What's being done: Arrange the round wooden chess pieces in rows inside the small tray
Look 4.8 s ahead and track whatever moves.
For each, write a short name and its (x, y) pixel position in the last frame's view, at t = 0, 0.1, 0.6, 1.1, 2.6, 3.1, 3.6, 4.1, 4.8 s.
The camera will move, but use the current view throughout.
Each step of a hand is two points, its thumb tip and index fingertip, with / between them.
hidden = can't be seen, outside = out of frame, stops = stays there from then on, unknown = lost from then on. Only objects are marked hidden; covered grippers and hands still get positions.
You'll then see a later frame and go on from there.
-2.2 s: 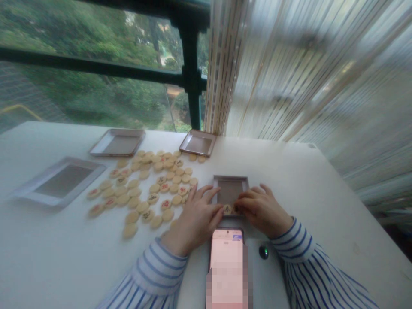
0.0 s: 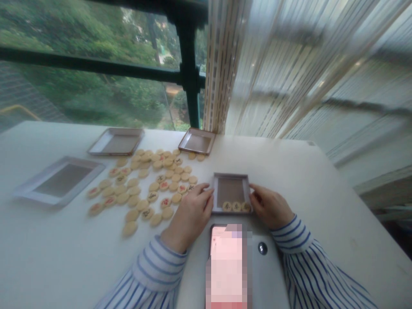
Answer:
left hand: (213, 198)/(217, 192) (213, 198)/(219, 192) (213, 198)/(220, 191) (214, 202)/(217, 201) (129, 196)/(137, 186) (144, 232)/(153, 220) (147, 230)/(157, 219) (145, 228)/(155, 217) (143, 228)/(152, 217)
right hand: (253, 196)/(248, 186) (253, 196)/(248, 186) (252, 196)/(247, 185) (257, 188)/(253, 186) (190, 213)/(187, 207) (176, 227)/(176, 222) (173, 235)/(175, 225) (177, 230)/(170, 225) (179, 231)/(174, 225)

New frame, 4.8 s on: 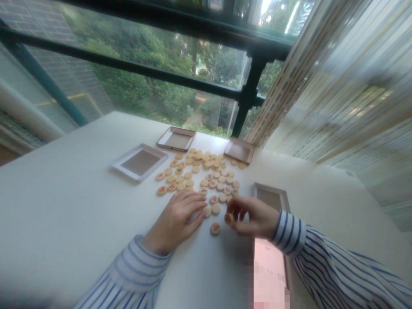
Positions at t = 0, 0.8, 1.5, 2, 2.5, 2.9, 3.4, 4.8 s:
round wooden chess piece with black character: (187, 212) (187, 212) (187, 214) (185, 209) (186, 205) (188, 211) (192, 214) (224, 222)
left hand: (204, 214)/(210, 206) (198, 212)/(202, 202) (190, 220)/(186, 209) (186, 217)/(186, 203) (185, 211)/(187, 201) (184, 210)/(189, 201) (187, 213)/(193, 207) (219, 231)/(221, 215)
right hand: (232, 225)/(228, 218) (227, 221)/(225, 217) (226, 220)/(223, 209) (222, 219)/(217, 209) (215, 218)/(209, 208) (206, 219)/(199, 207) (200, 222)/(196, 210) (232, 235)/(227, 220)

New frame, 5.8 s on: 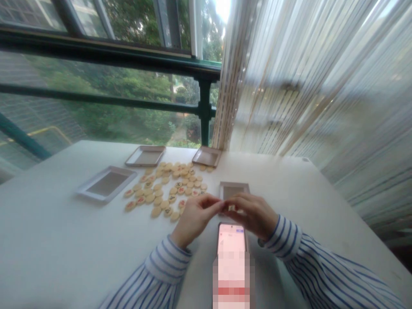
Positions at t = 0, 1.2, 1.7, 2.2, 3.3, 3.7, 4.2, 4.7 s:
left hand: (224, 204)/(224, 207) (221, 197)/(226, 198) (217, 199)/(222, 196) (218, 203)/(223, 198) stops
right hand: (227, 215)/(224, 207) (228, 207)/(225, 203) (226, 207)/(227, 206) (224, 209)/(226, 207) (225, 207)/(228, 209) (225, 207)/(228, 210) (228, 206)/(228, 208) (243, 198)/(239, 198)

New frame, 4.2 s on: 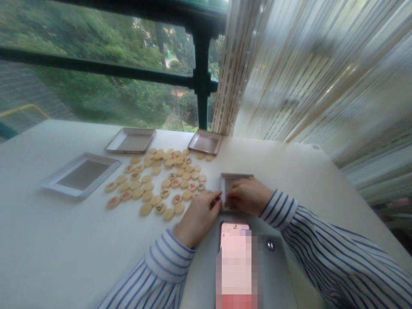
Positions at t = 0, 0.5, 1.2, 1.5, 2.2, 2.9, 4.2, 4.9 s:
round wooden chess piece with red character: (168, 214) (168, 214) (168, 214) (168, 214) (168, 214) (168, 214) (149, 207) (148, 218)
left hand: (220, 202)/(225, 193) (220, 201)/(226, 194) (220, 202)/(225, 194) (220, 202)/(225, 194) (198, 202)/(200, 191) (163, 224)/(172, 212) (144, 214)/(149, 203) (145, 213)/(152, 206)
right hand: (231, 201)/(231, 203) (250, 194)/(244, 192) (262, 204)/(257, 195) (261, 204)/(256, 195) (259, 202)/(253, 195) (205, 212)/(199, 206) (188, 219)/(183, 212) (156, 225)/(155, 211)

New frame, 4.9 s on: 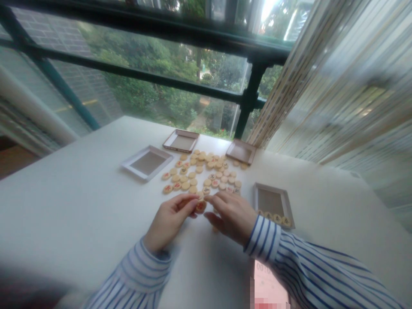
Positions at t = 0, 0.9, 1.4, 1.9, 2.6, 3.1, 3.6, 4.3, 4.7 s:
round wooden chess piece with red character: (200, 207) (207, 216) (205, 218) stops
round wooden chess piece with red character: (192, 200) (192, 200) (191, 201) (190, 200) (184, 194) (189, 202) (186, 209) stops
left hand: (197, 202)/(200, 198) (186, 197)/(186, 191) (191, 207)/(192, 198) (190, 205)/(192, 195) (181, 195)/(186, 194) (184, 198)/(190, 200) (176, 192)/(179, 191) (182, 194)/(183, 188) (201, 182)/(202, 174)
right hand: (208, 214)/(205, 202) (207, 219)/(210, 214) (205, 222)/(210, 216) (205, 216)/(207, 206) (201, 207)/(199, 197) (192, 205)/(193, 201) (190, 211)/(195, 207) (218, 200)/(214, 197) (219, 209)/(219, 206)

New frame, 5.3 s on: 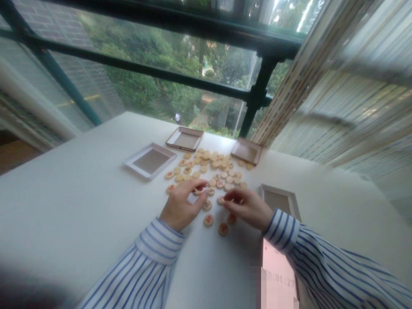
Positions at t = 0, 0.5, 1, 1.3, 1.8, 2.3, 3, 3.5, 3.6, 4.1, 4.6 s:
round wooden chess piece with black character: (221, 201) (221, 199) (220, 200) (220, 200) (223, 198) (251, 210) (281, 203) (275, 207) (277, 208) (279, 210) (280, 209)
left hand: (207, 193)/(208, 185) (219, 208)/(220, 193) (219, 207)/(221, 196) (218, 207)/(221, 196) (222, 205)/(224, 193) (249, 217)/(251, 203) (281, 211)/(285, 200) (275, 214)/(278, 204) (276, 216)/(279, 206) stops
right hand: (223, 204)/(224, 204) (225, 197)/(223, 197) (223, 196)/(222, 200) (232, 193)/(229, 196) (256, 193)/(250, 192) (286, 199)/(277, 196) (303, 202)/(292, 196) (297, 206)/(288, 201) (293, 208)/(285, 203) (288, 213)/(280, 209) (287, 213)/(279, 208)

